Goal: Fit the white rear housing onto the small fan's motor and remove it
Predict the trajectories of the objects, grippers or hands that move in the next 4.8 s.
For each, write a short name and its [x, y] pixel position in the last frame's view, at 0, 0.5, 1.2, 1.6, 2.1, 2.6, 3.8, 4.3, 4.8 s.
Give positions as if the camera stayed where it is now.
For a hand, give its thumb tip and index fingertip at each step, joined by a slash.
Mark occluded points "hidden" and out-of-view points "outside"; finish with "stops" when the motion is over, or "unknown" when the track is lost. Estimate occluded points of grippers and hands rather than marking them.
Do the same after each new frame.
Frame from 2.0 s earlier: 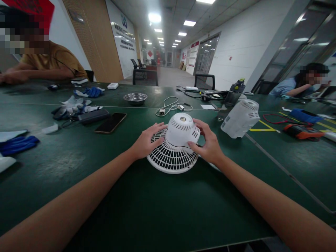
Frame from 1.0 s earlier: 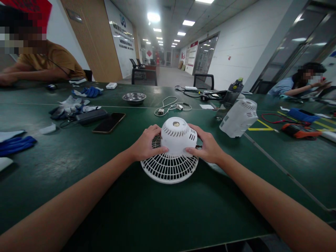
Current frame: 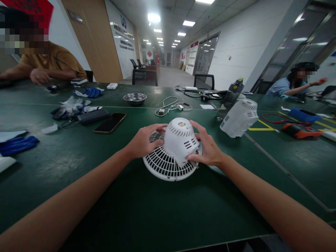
white vented rear motor housing: [181, 139] [179, 141] [178, 140] [181, 133] [181, 133] [181, 132] [197, 116] hidden hidden
round white fan grille with motor: [171, 155] [172, 155] [171, 153] [174, 149] [174, 149] [173, 149] [180, 131] [177, 134] [176, 135]
left hand: [165, 142]/[168, 127] [177, 166]/[168, 118] [176, 166]/[169, 120] [168, 149]/[170, 123] [167, 148]/[170, 125] [167, 148]/[172, 127] [151, 124]/[155, 120] [161, 132]/[160, 132] [161, 130]/[159, 132]
right hand: [184, 159]/[187, 123] [189, 159]/[183, 127] [181, 164]/[183, 127] [187, 149]/[189, 120] [183, 149]/[189, 120] [187, 146]/[188, 121] [198, 129]/[195, 121] [193, 132]/[180, 137] unknown

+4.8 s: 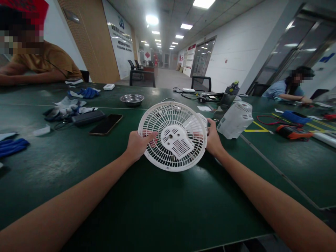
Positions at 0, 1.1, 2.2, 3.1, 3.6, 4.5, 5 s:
white vented rear motor housing: hidden [204, 129] hidden hidden [201, 124] [194, 123] [194, 123]
round white fan grille with motor: [173, 137] [165, 133] [166, 133] [166, 134] [167, 133] [170, 133] [171, 141]
large white plastic fan body: [235, 120] [237, 111] [239, 116] [240, 116] [235, 119] stops
left hand: [158, 132]/[156, 134] [153, 131]/[151, 132] [153, 132]/[151, 132] [153, 132]/[151, 132] [153, 132]/[151, 131] [153, 129]/[152, 132] [141, 120]/[156, 125]

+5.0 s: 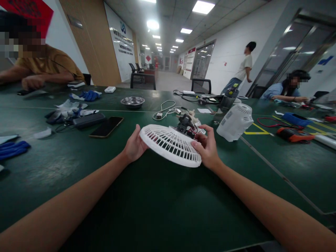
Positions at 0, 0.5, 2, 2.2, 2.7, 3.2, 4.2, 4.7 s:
white vented rear motor housing: [196, 125] [196, 125] [177, 132] [179, 133] [177, 138] [174, 143] stops
round white fan grille with motor: [171, 144] [165, 153] [166, 154] [166, 154] [167, 156] [165, 165] [166, 164] [167, 161]
left hand: [141, 123]/[156, 128] [154, 137]/[159, 137] [155, 136]/[160, 136] [156, 136]/[159, 135] [161, 147]/[164, 134] [166, 157]/[168, 141] [168, 157]/[167, 141] [165, 154]/[168, 137]
right hand: [191, 142]/[198, 128] [180, 157]/[186, 136] [182, 145]/[194, 122] [182, 145]/[189, 124] [180, 152]/[185, 124] [177, 159]/[179, 127] [178, 158]/[180, 128] [182, 164]/[183, 127]

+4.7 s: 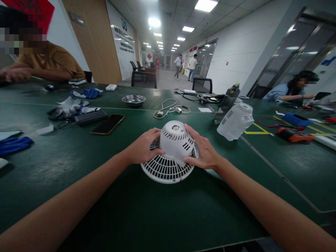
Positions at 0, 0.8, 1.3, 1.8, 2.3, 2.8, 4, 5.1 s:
white vented rear motor housing: [176, 141] [174, 142] [174, 142] [178, 137] [180, 132] [180, 132] [176, 133] [181, 128]
round white fan grille with motor: [168, 158] [169, 155] [170, 153] [171, 152] [169, 148] [169, 149] [164, 152] [165, 147]
left hand: [166, 151]/[169, 135] [171, 161]/[170, 123] [172, 163]/[170, 123] [167, 147]/[167, 122] [142, 132]/[149, 131] [146, 135]/[147, 135] [141, 134]/[141, 132] [137, 134]/[137, 128]
right hand: [182, 161]/[184, 125] [183, 159]/[180, 128] [183, 159]/[180, 128] [181, 155]/[186, 122] [182, 151]/[190, 120] [182, 151]/[189, 121] [177, 149]/[191, 124] [180, 144]/[194, 123]

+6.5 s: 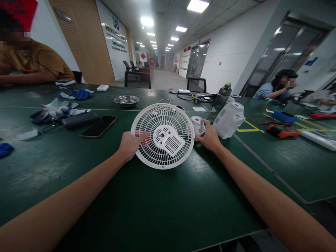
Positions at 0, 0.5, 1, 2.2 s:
large white plastic fan body: [229, 120] [227, 120] [228, 106] [231, 116]
right hand: [196, 134]/[201, 120] [222, 126]/[238, 119] [213, 118]/[229, 113] [230, 118]/[244, 114]

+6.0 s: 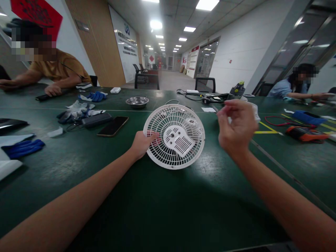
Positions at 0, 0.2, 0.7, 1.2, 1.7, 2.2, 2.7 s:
white vented rear motor housing: [194, 127] [194, 127] [194, 127] [194, 127] [194, 127] [198, 125] [182, 128]
round white fan grille with motor: [174, 137] [174, 136] [172, 133] [180, 132] [168, 148] stops
left hand: [161, 133]/[159, 135] [160, 134]/[159, 135] [156, 130]/[156, 132] [143, 120]/[155, 132] [156, 133]/[160, 133] [157, 132]/[158, 130] [162, 138]/[165, 128]

